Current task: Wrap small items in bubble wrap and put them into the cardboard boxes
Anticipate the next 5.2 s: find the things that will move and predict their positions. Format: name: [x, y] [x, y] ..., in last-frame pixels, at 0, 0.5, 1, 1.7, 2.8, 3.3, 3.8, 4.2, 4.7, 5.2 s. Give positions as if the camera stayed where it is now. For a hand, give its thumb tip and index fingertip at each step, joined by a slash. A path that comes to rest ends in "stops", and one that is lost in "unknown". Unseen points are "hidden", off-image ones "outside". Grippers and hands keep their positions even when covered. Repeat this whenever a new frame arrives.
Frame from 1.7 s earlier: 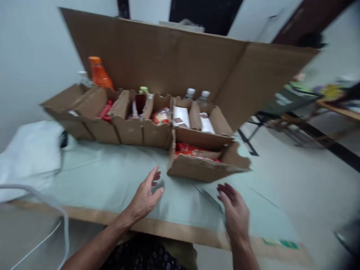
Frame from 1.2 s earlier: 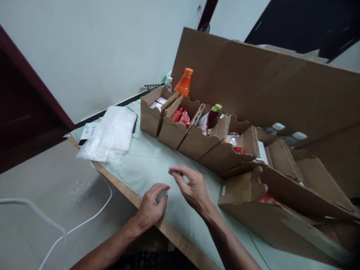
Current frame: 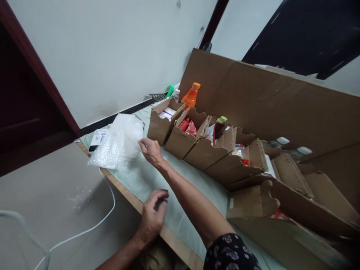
cardboard box with red and pink snack packets: [290, 229] [290, 229] [290, 229] [290, 229] [290, 229] [290, 229] [290, 229] [290, 229] [290, 229] [296, 242]
bubble wrap sheet: [125, 144] [165, 198] [199, 237] [204, 212] [204, 214] [202, 221] [199, 220] [212, 247] outside outside
left hand: [163, 201]/[168, 195] [161, 192]/[162, 184] [184, 204]/[184, 193] [201, 264]/[200, 223] [193, 217]/[194, 210] [192, 222]/[197, 217] [194, 220]/[182, 199] [212, 249]/[201, 212] outside/[225, 246] [281, 245]/[302, 248]
right hand: [140, 143]/[137, 144] [177, 257]/[176, 217] outside/[222, 266] [211, 250]/[203, 234] [209, 240]/[206, 226] [207, 235]/[202, 223] [205, 226]/[201, 216] [215, 265]/[219, 232] outside/[244, 260] outside

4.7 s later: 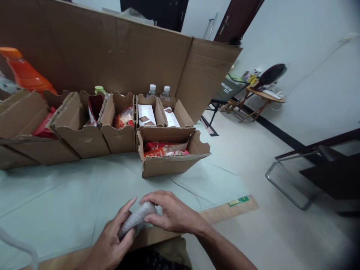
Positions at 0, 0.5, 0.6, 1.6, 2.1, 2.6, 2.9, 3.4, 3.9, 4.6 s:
cardboard box with red and pink snack packets: [170, 152] [170, 154] [171, 157] [168, 148] [167, 154] [125, 177] [176, 184] [213, 151] [204, 133] [198, 126]
bubble wrap sheet: [137, 218] [201, 137] [194, 146] [155, 160] [155, 160] [155, 160] [155, 160] hidden hidden hidden
left hand: [132, 226]/[135, 200] [149, 172]/[156, 164] [149, 176]/[156, 172] [144, 176]/[143, 157] [154, 172]/[148, 163] [106, 207]/[101, 198] [148, 214]/[141, 194] [171, 213]/[181, 206] [145, 203]/[151, 197] [145, 201]/[151, 196]
right hand: [145, 222]/[138, 203] [211, 134]/[208, 133] [202, 141]/[200, 143] [168, 150]/[166, 144] [186, 168]/[186, 167] [158, 188]/[158, 174] [200, 196]/[197, 187] [213, 180]/[216, 167] [201, 153]/[201, 147] [197, 144]/[196, 138]

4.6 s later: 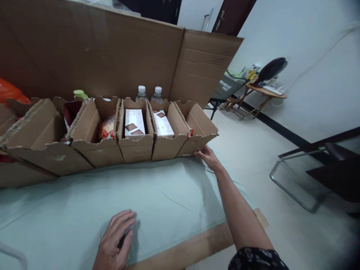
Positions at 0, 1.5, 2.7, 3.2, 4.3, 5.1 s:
cardboard box with red and pink snack packets: [195, 130] [187, 123] stops
left hand: [131, 229]/[138, 221] [124, 252]/[124, 231] unknown
right hand: [194, 152]/[193, 143] outside [175, 195]/[178, 184] outside outside outside

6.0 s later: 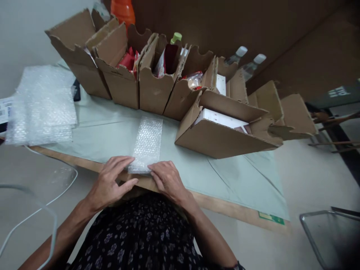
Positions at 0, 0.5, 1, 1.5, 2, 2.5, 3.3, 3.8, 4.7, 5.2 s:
cardboard box with white carton: [224, 129] [224, 129] [224, 129] [224, 129] [224, 129] [224, 129] [224, 129] [224, 129] [225, 152] [221, 157]
bubble wrap sheet: [147, 146] [147, 144] [149, 143] [148, 147] [145, 156] [184, 178] [205, 120] [200, 119] stops
left hand: [134, 171]/[136, 157] [134, 160]/[136, 152] [139, 152]/[141, 144] [140, 151]/[141, 142] [145, 163]/[146, 155] [162, 181]/[167, 164] [164, 166]/[169, 162] [179, 150]/[175, 130] [186, 160]/[177, 139] [194, 194]/[188, 161]
right hand: [151, 171]/[146, 167] [152, 170]/[147, 164] [152, 163]/[150, 154] [152, 163]/[150, 153] [155, 163]/[152, 157] [198, 174]/[198, 169] [209, 115]/[198, 120] [316, 153]/[318, 143] [236, 184]/[244, 173] [254, 171]/[259, 156]

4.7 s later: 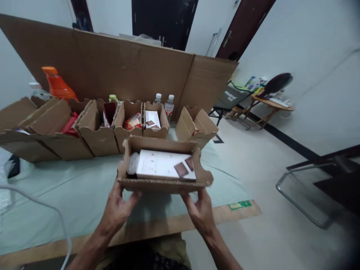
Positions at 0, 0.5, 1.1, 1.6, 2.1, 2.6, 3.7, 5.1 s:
cardboard box with white carton: [163, 167] [166, 171] [182, 157] [182, 147] [178, 129] [177, 123] stops
left hand: [134, 187]/[127, 171] [155, 218]/[141, 187] [187, 237]/[192, 200] [182, 204]/[191, 182] [185, 168]/[187, 155] [165, 193]/[169, 183] [124, 218]/[124, 215] [111, 189]/[109, 177]
right hand: [179, 189]/[182, 177] [191, 171]/[191, 157] [200, 143]/[192, 136] [202, 148]/[192, 147] [200, 152]/[196, 150] [167, 139]/[165, 127] [196, 165]/[193, 162] [171, 187]/[170, 180]

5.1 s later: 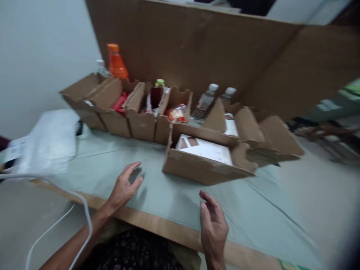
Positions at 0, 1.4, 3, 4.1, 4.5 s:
bubble wrap sheet: hidden [39, 148] [99, 196] [131, 169] [130, 170]
left hand: [139, 176]/[139, 164] [12, 160]/[15, 160] [42, 261]/[56, 260] [122, 199]/[128, 196] [118, 199]/[115, 181]
right hand: [201, 202]/[201, 193] [144, 195]/[140, 194] [106, 152]/[113, 146] [142, 190]/[145, 172] [134, 204]/[130, 191]

